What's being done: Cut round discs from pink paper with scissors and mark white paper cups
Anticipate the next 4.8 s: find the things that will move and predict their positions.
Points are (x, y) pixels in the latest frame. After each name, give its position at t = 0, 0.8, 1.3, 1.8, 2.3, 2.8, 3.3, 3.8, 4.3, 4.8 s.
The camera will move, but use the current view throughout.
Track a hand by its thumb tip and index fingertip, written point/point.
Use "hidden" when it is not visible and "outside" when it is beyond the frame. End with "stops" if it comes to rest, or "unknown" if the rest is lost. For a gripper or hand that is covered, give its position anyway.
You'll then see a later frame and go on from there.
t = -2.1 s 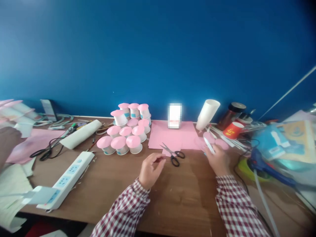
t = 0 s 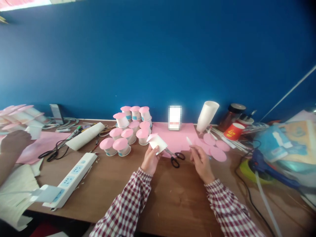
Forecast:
white marker with blue end: (191, 145) (199, 154) (191, 160) stops
white paper cup with pink top: (157, 143) (172, 144) stops
left hand: (158, 146)/(159, 142) (168, 144)/(172, 143) (169, 146)/(172, 145) stops
right hand: (193, 151)/(190, 147) (196, 155)/(192, 152) (188, 161)/(183, 158) (186, 161)/(182, 159) (186, 162)/(182, 160) (187, 160)/(182, 158) (188, 159)/(184, 156) (188, 159)/(185, 158) (190, 159)/(186, 156) (189, 160)/(185, 158)

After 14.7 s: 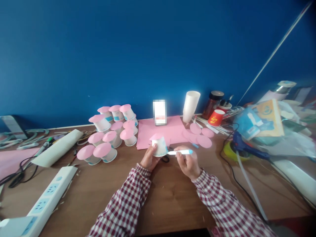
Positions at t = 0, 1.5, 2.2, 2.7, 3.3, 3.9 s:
white marker with blue end: (180, 152) (178, 144) stops
white paper cup with pink top: (159, 145) (125, 157) (123, 154) (123, 150) stops
left hand: (156, 144)/(163, 141) (129, 161)/(121, 154) (120, 166)/(113, 161) (123, 165)/(122, 161) (110, 159)/(98, 159) (111, 155)/(100, 156)
right hand: (178, 153)/(175, 153) (170, 154)/(173, 140) (169, 155)/(171, 142) stops

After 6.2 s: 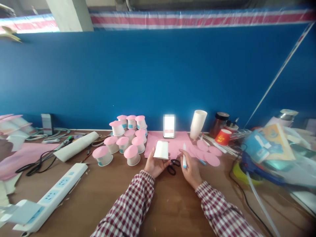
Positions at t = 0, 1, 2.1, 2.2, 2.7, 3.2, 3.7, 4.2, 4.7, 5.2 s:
white marker with blue end: (185, 156) (183, 158) (189, 163) (187, 165) (183, 166) stops
white paper cup with pink top: (161, 150) (162, 149) (166, 151) stops
left hand: (155, 147)/(167, 147) (156, 146)/(166, 147) (163, 149)/(167, 150) (164, 150)/(168, 151) (166, 151)/(169, 151) stops
right hand: (182, 158)/(179, 150) (180, 159)/(178, 151) (187, 161)/(183, 160) (184, 165)/(180, 164) (180, 167)/(178, 163) stops

